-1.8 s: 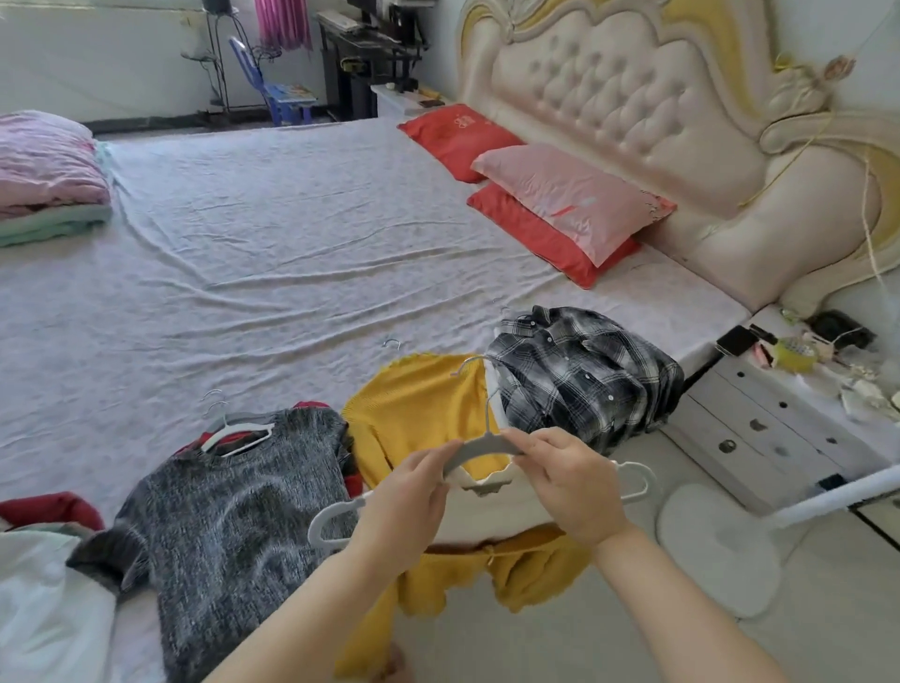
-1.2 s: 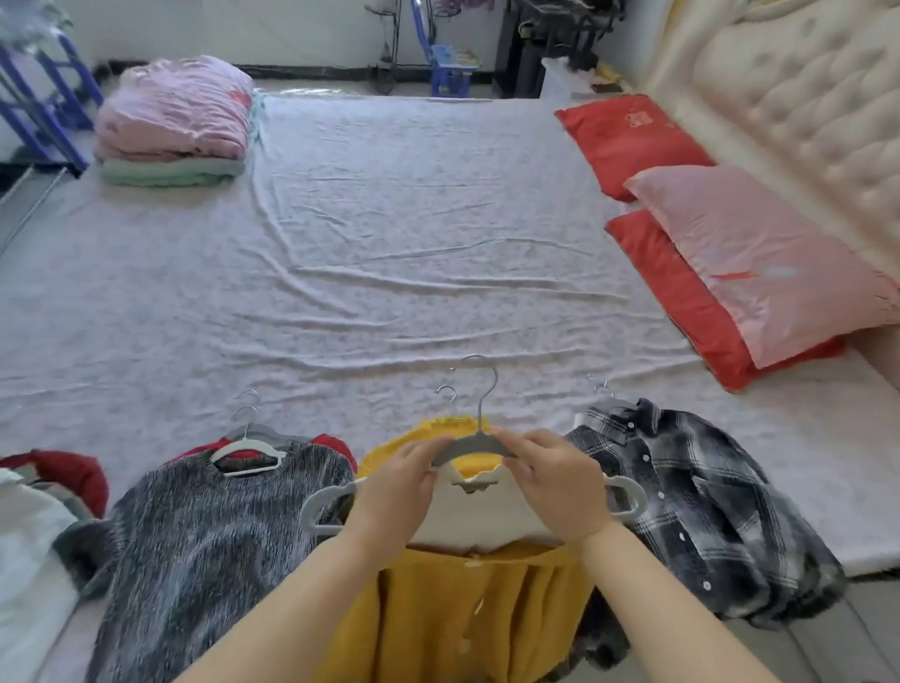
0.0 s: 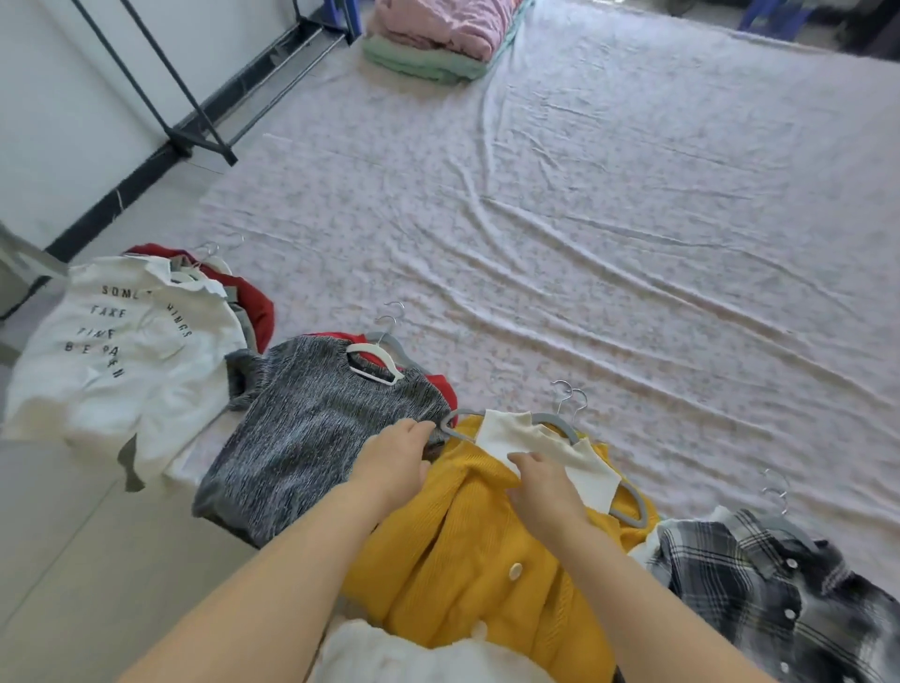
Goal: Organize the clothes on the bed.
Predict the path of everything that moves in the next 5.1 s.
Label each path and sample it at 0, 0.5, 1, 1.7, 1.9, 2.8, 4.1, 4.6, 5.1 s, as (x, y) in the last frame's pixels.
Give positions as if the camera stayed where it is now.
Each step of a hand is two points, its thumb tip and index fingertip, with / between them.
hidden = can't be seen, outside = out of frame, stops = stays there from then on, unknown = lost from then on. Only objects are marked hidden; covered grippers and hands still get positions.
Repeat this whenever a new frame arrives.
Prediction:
white lettered shirt on hanger: (127, 359) (127, 359) (127, 359) (127, 359) (127, 359) (124, 331) outside outside outside
left hand: (430, 452)/(433, 413) (140, 503)/(151, 468) outside outside outside (93, 260)/(115, 249) outside outside outside
right hand: (507, 479)/(508, 448) (265, 495)/(270, 454) (63, 478)/(77, 442) (42, 334)/(62, 312) (59, 310)/(81, 291) (163, 271)/(185, 270) outside outside outside

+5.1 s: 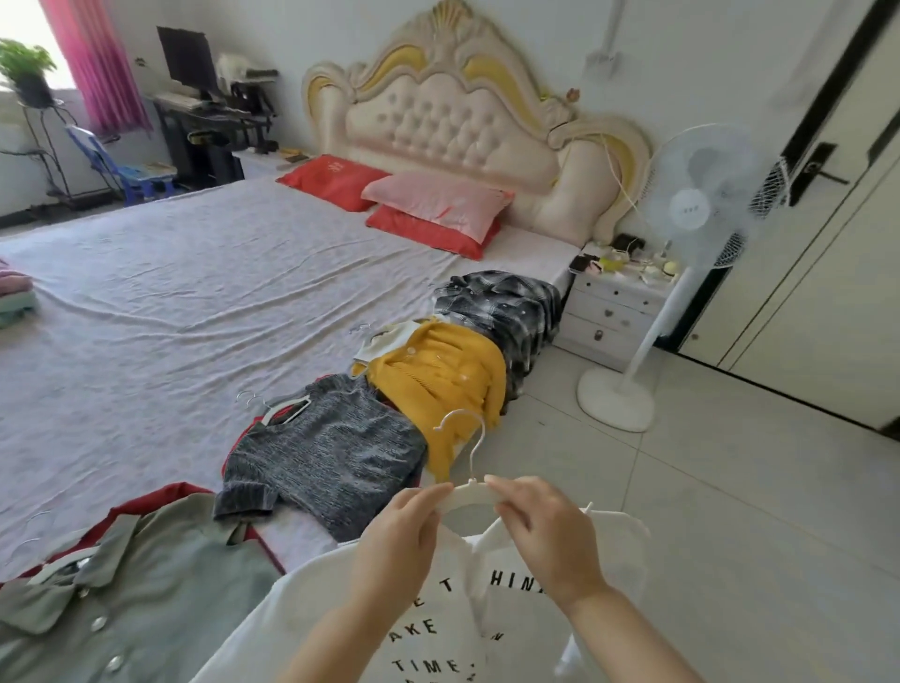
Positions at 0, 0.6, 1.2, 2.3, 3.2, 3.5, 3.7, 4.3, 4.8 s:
white lettered shirt on hanger: (464, 620) (570, 526) (580, 400) (533, 292) (491, 319) (491, 318) (479, 329) stops
left hand: (435, 508)/(451, 484) (575, 416)/(587, 398) (583, 308)/(590, 295) (518, 229)/(515, 222) (453, 258)/(442, 256) (454, 258)/(443, 258) (457, 254)/(447, 257) (480, 289)/(464, 294) (511, 377)/(494, 388)
right hand: (498, 511)/(484, 479) (624, 421)/(612, 402) (617, 311)/(607, 299) (532, 221)/(525, 217) (459, 255)/(451, 257) (466, 257)/(458, 260) (469, 253)/(460, 256) (468, 271)/(458, 278) (473, 339)/(459, 352)

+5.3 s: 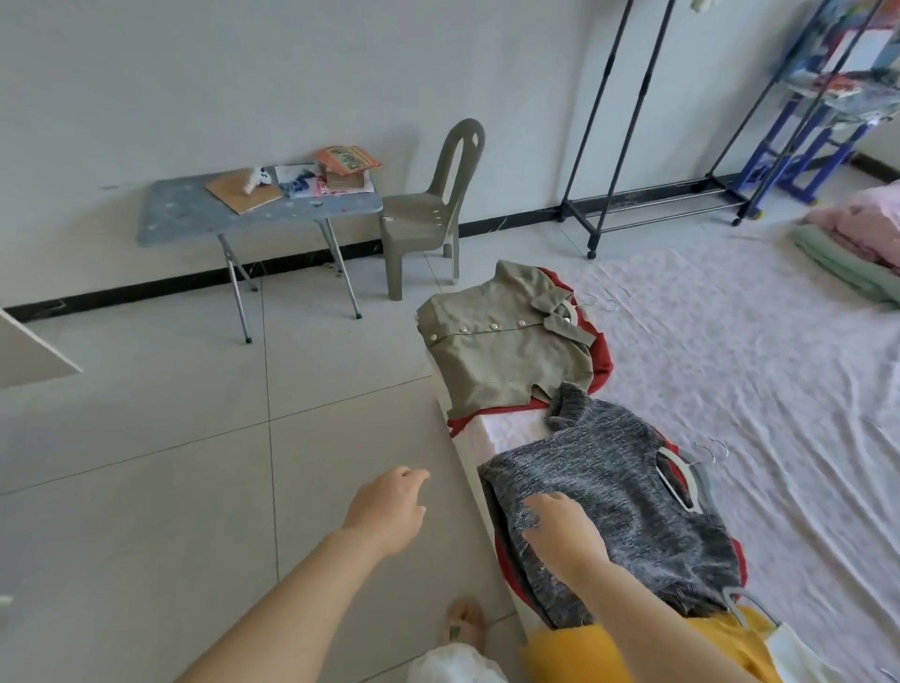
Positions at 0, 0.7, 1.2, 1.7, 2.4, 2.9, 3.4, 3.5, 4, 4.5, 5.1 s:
olive green buttoned shirt on hanger: (503, 338) (503, 338) (503, 338) (503, 338) (501, 357) (508, 316) (470, 292) (464, 296) (431, 356) (447, 439) (564, 440)
left hand: (422, 496)/(427, 462) (432, 300)/(442, 292) (478, 262)/(491, 260) (538, 257)/(548, 256) (537, 282)/(546, 282) (550, 255)/(567, 247) (504, 238)/(519, 236) (490, 247)/(505, 244) (467, 302)/(486, 300) (496, 385)/(518, 384) (639, 379)/(661, 380)
right hand: (528, 523)/(523, 491) (500, 349)/(504, 341) (521, 316)/(524, 312) (556, 304)/(556, 305) (572, 314)/(578, 314) (553, 278)/(554, 274) (507, 250)/(512, 242) (493, 260)/(501, 252) (455, 329)/(482, 309) (500, 425)/(526, 401) (667, 423)/(689, 399)

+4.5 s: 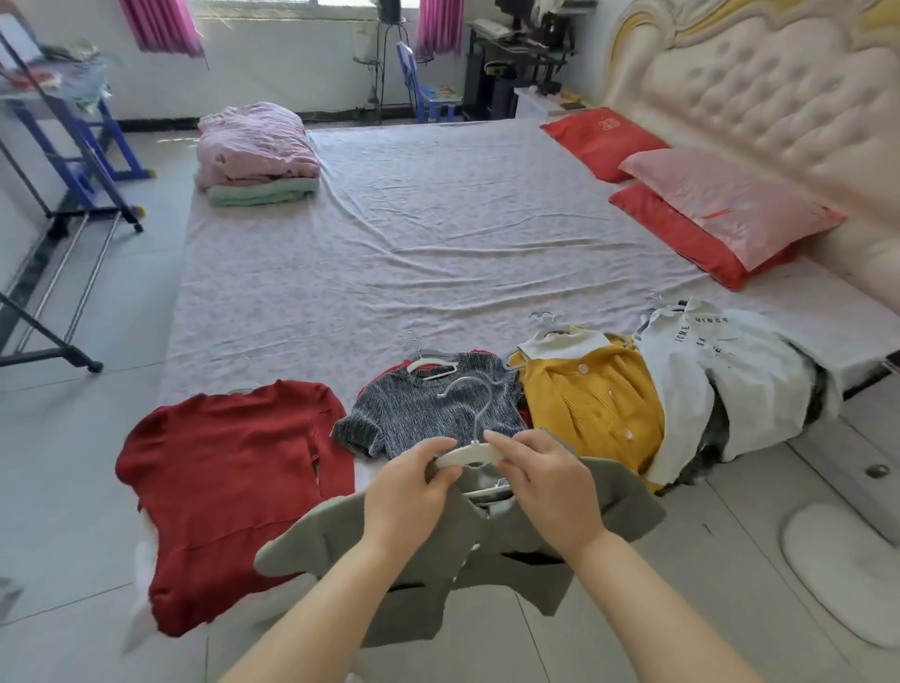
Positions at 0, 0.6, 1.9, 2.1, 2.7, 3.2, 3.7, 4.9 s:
olive green buttoned shirt on hanger: (464, 549) (452, 439) (428, 446) stops
dark red sweater on hanger: (232, 486) (232, 486) (232, 486) (232, 486) (232, 486) (232, 486) (274, 478) (214, 472)
left hand: (456, 467)/(457, 444) (432, 347)/(433, 332) (384, 350)/(376, 342) (364, 349)/(355, 339) (252, 385)/(249, 373) (177, 411)/(178, 398) (200, 416)/(200, 404) (182, 382)/(188, 373)
right hand: (499, 470)/(490, 436) (473, 341)/(461, 319) (431, 358)/(428, 355) (415, 351)/(412, 347) (327, 377)/(329, 369) (238, 393)/(243, 386) (237, 388)/(247, 381) (217, 384)/(217, 375)

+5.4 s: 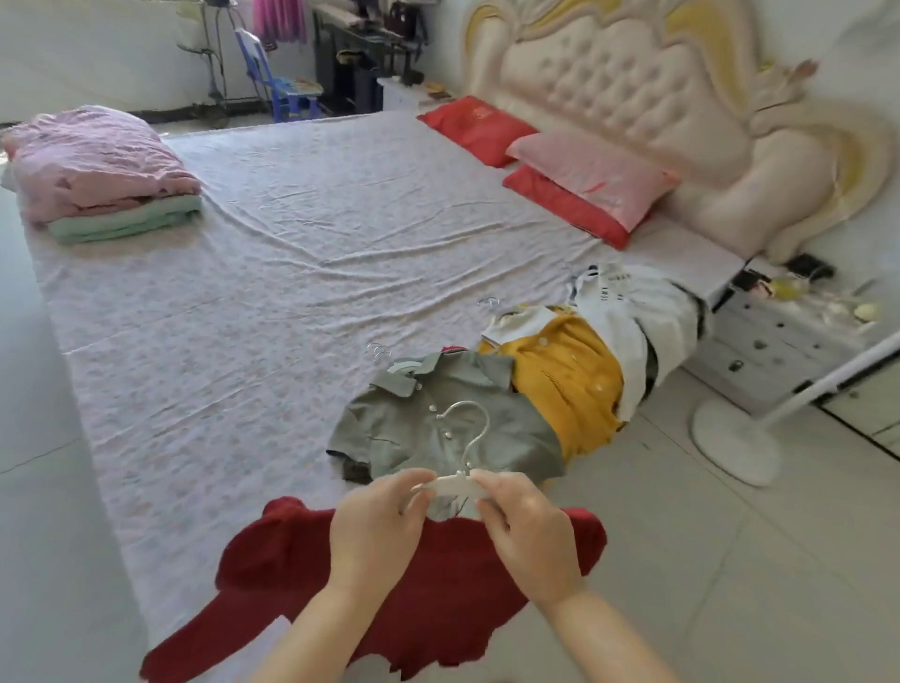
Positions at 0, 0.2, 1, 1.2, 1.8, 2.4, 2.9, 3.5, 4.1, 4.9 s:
dark red sweater on hanger: (436, 584) (523, 586) (710, 484) (702, 443) (646, 358) (598, 348) (555, 358) (523, 350) stops
left hand: (429, 488)/(435, 473) (526, 498)/(536, 481) (730, 412)/(736, 391) (717, 376)/(719, 357) (658, 294)/(654, 279) (580, 268)/(575, 259) (519, 287)/(514, 280) (516, 310)/(506, 303) (518, 304)/(504, 299) (396, 371)/(384, 361)
right hand: (479, 505)/(472, 471) (583, 514)/(577, 482) (770, 410)/(768, 387) (751, 372)/(747, 351) (673, 291)/(670, 276) (598, 263)/(586, 258) (537, 280)/(525, 276) (538, 309)/(526, 307) (545, 299)/(530, 296) (431, 347)/(422, 344)

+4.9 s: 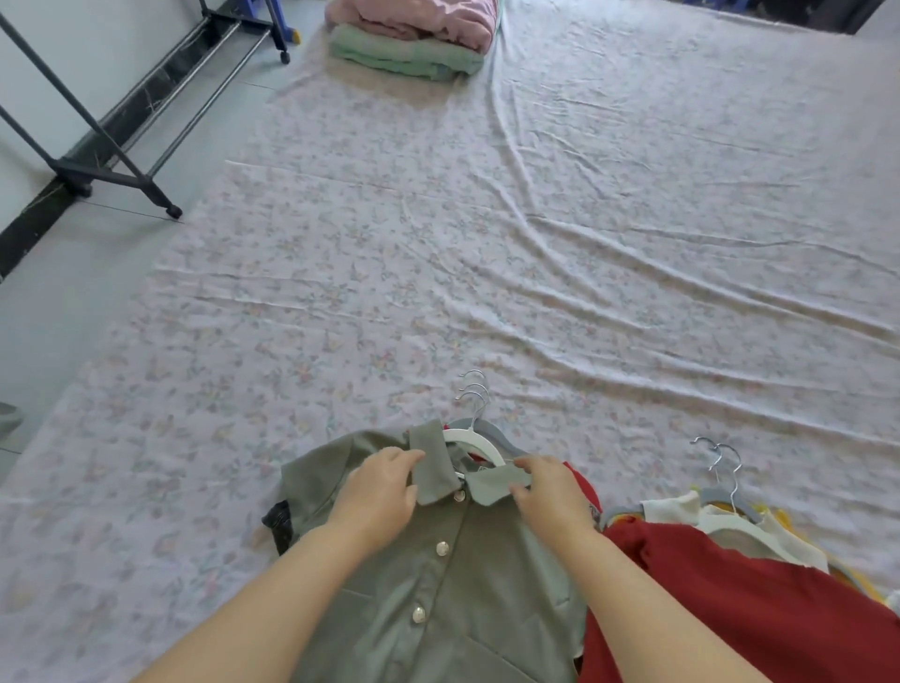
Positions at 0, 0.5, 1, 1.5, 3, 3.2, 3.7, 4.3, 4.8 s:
olive green buttoned shirt on hanger: (443, 570) (443, 570) (440, 563) (432, 581) outside outside outside (7, 520) outside
gray knit top stacked with red top on hangers: (581, 489) (581, 489) (573, 481) (576, 502) hidden hidden outside (167, 407) (155, 411)
left hand: (414, 477)/(423, 440) (412, 446)/(394, 410) (412, 450)/(399, 420) (392, 460)/(393, 436) outside outside outside outside/(13, 383) outside/(5, 387)
right hand: (515, 481)/(513, 457) (470, 406)/(480, 409) (468, 410)/(469, 410) (474, 421)/(477, 413) unknown

